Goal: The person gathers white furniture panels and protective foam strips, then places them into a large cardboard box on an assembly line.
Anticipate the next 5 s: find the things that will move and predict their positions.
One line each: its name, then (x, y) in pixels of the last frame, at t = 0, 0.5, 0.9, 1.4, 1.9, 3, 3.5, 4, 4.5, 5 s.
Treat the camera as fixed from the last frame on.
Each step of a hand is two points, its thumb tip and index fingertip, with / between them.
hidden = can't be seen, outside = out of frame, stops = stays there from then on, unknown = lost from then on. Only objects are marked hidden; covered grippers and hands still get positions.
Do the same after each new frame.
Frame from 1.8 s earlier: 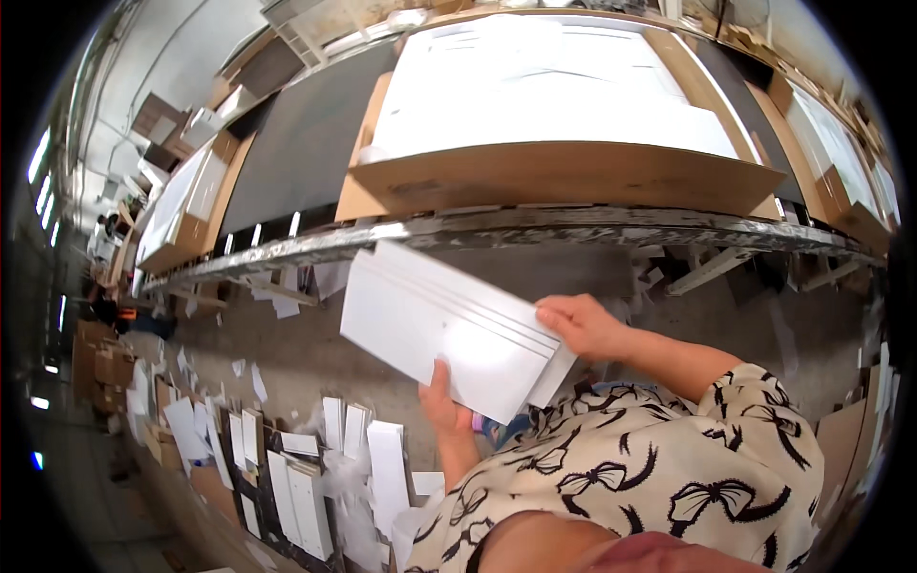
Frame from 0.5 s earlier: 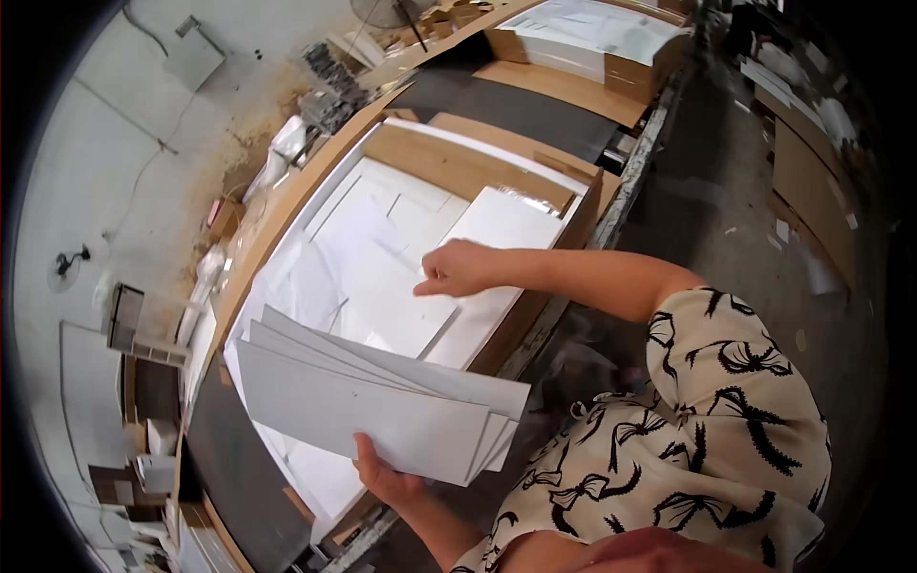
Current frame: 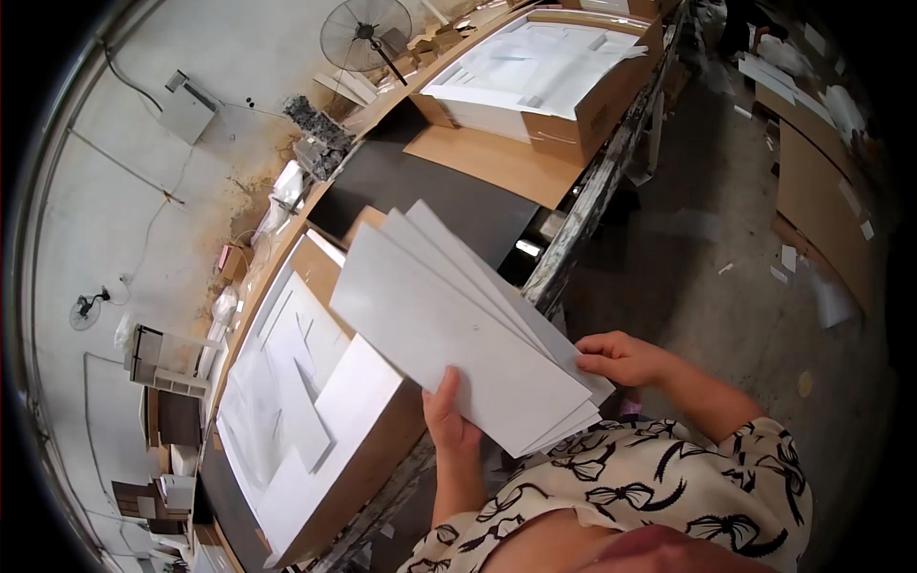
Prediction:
stack of white panels: (451, 329) (543, 168) (536, 78) (608, 35) (661, 31) outside outside outside outside outside
white rectangular panel: hidden (608, 121) (539, 60) (525, 64) (512, 68) (512, 68) hidden hidden hidden hidden
white rectangular panel: hidden hidden hidden hidden (675, 33) outside stops
left hand: (442, 370)/(440, 345) (541, 181)/(536, 178) (540, 81)/(534, 88) (625, 33)/(616, 42) (658, 27)/(652, 30) outside outside outside outside outside
right hand: (576, 364)/(565, 369) (669, 121)/(665, 132) (566, 37)/(569, 46) (647, 32)/(636, 40) (699, 30)/(698, 34) outside outside outside outside outside

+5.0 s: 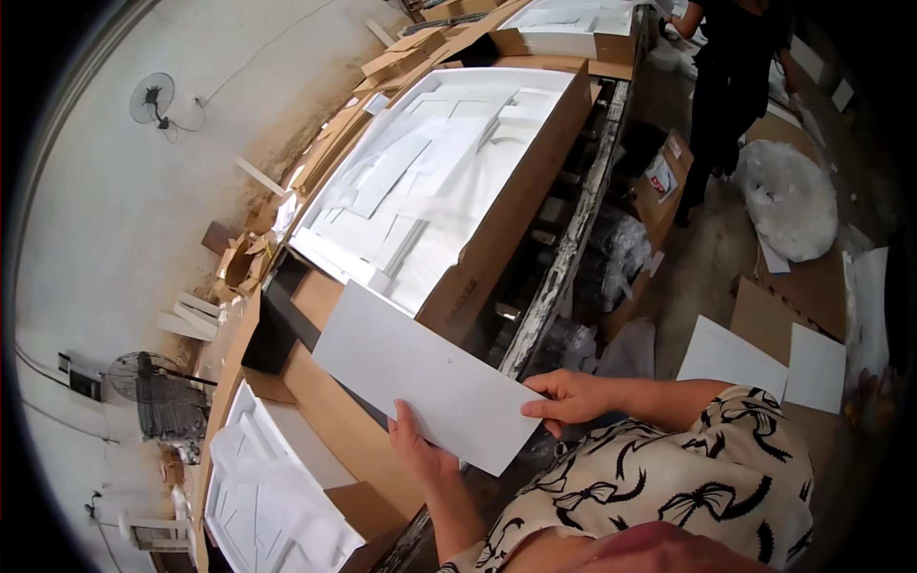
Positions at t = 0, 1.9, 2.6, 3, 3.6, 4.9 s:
left hand: (401, 404)/(402, 386) (630, 508)/(615, 507) outside outside outside outside
right hand: (525, 409)/(515, 414) (644, 386)/(643, 382) outside outside outside outside

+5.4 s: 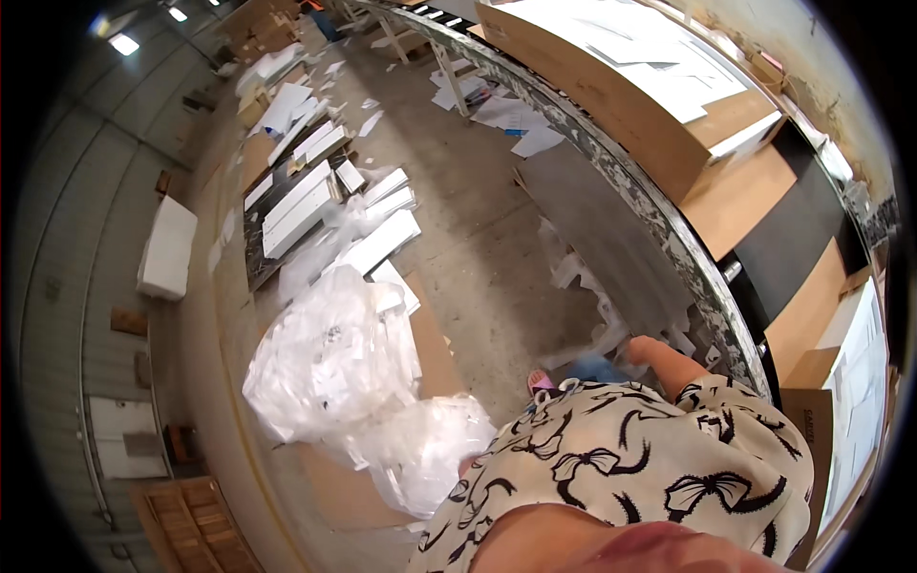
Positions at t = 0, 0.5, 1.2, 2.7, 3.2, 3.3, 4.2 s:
large clear plastic bag of foam: (330, 358) (330, 358) (330, 358) (312, 350) (339, 379) (335, 386) (339, 374)
long brown cardboard spacer: hidden hidden (273, 309) (273, 309) (273, 309) (273, 309) (289, 291)
left hand: (488, 445)/(484, 446) (445, 296)/(445, 299) (403, 262)/(407, 269) (298, 285)/(297, 288) (329, 310)/(334, 317) (323, 320)/(327, 325) (319, 289)/(310, 310)
right hand: (631, 356)/(635, 356) (586, 243)/(590, 242) (479, 166)/(485, 167) (334, 252)/(338, 250) (319, 293)/(310, 290) (316, 299)/(305, 291) (320, 289)/(308, 284)

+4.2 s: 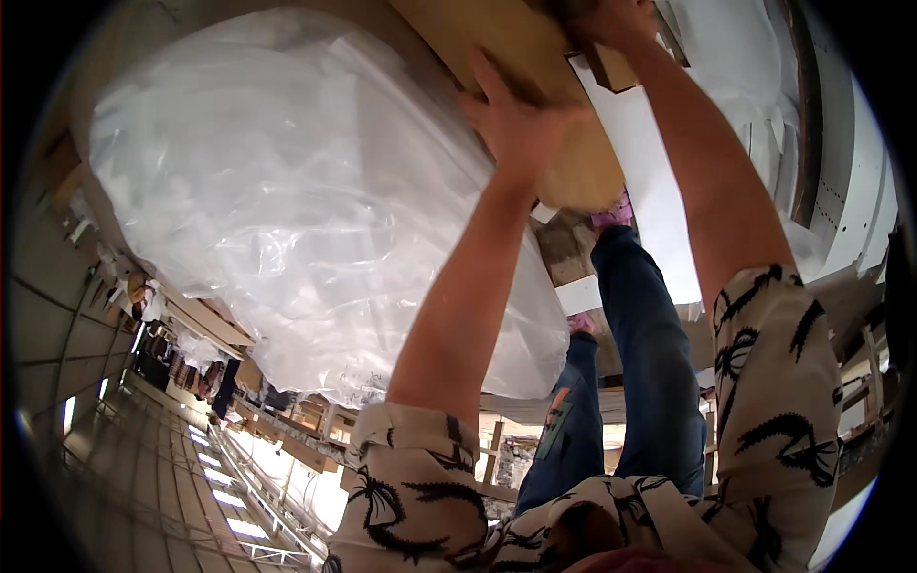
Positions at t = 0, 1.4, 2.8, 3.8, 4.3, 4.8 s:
long brown cardboard spacer: (523, 79) (480, 567) (385, 511) (321, 514) (324, 501) (329, 487)
long brown cardboard spacer: (605, 50) hidden (352, 474) (286, 457) (287, 477) (296, 472)
left hand: (562, 110)/(463, 57) (519, 539)/(500, 521) (411, 498)/(411, 484) (331, 499)/(334, 495) (332, 490)/(339, 489) (332, 483)/(340, 484)
right hand: (578, 29)/outside (532, 555)/(527, 535) (347, 466)/(349, 457) (280, 452)/(280, 446) (279, 476)/(281, 472) (288, 468)/(291, 466)

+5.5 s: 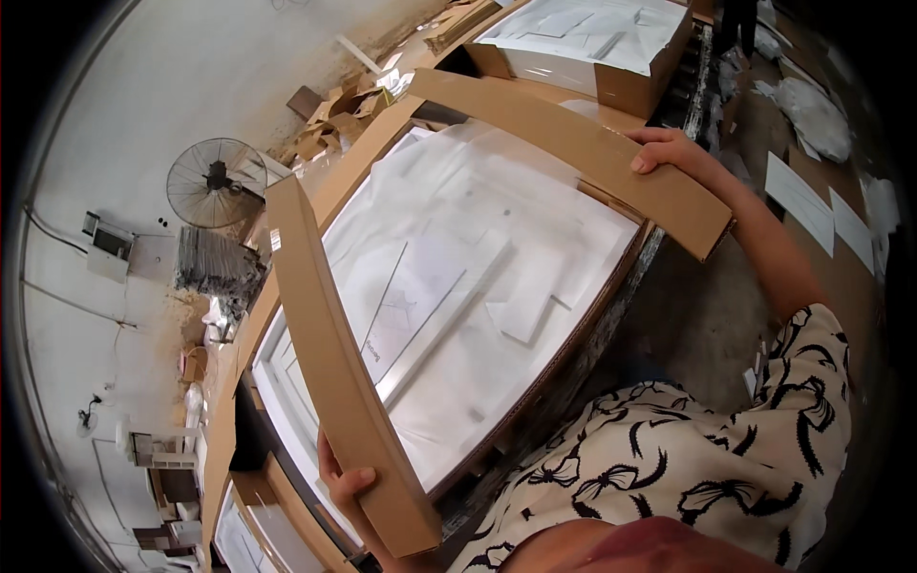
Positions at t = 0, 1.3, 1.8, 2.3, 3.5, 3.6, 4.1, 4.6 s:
long brown cardboard spacer: (337, 372) (594, 70) (611, 53) (637, 69) (538, 159) (522, 170) (475, 219) (480, 226)
long brown cardboard spacer: (580, 143) outside (624, 4) (614, 7) hidden hidden hidden hidden
thin white foam sheet: (466, 208) (466, 208) (466, 208) (466, 208) (418, 280) (409, 306) (424, 369) (440, 372)
left hand: (365, 472)/(340, 417) (641, 84)/(607, 89) (656, 52)/(637, 62) (683, 73)/(647, 87) (434, 303)/(438, 326) (412, 335)/(421, 351) (357, 473)/(364, 484) (365, 476)/(365, 483)
right hand: (639, 167)/(614, 148) outside (652, 14)/(640, 4) (635, 22)/(621, 11) (518, 120)/(506, 134) (491, 132)/(483, 148) (441, 199)/(445, 202) (446, 210)/(446, 198)

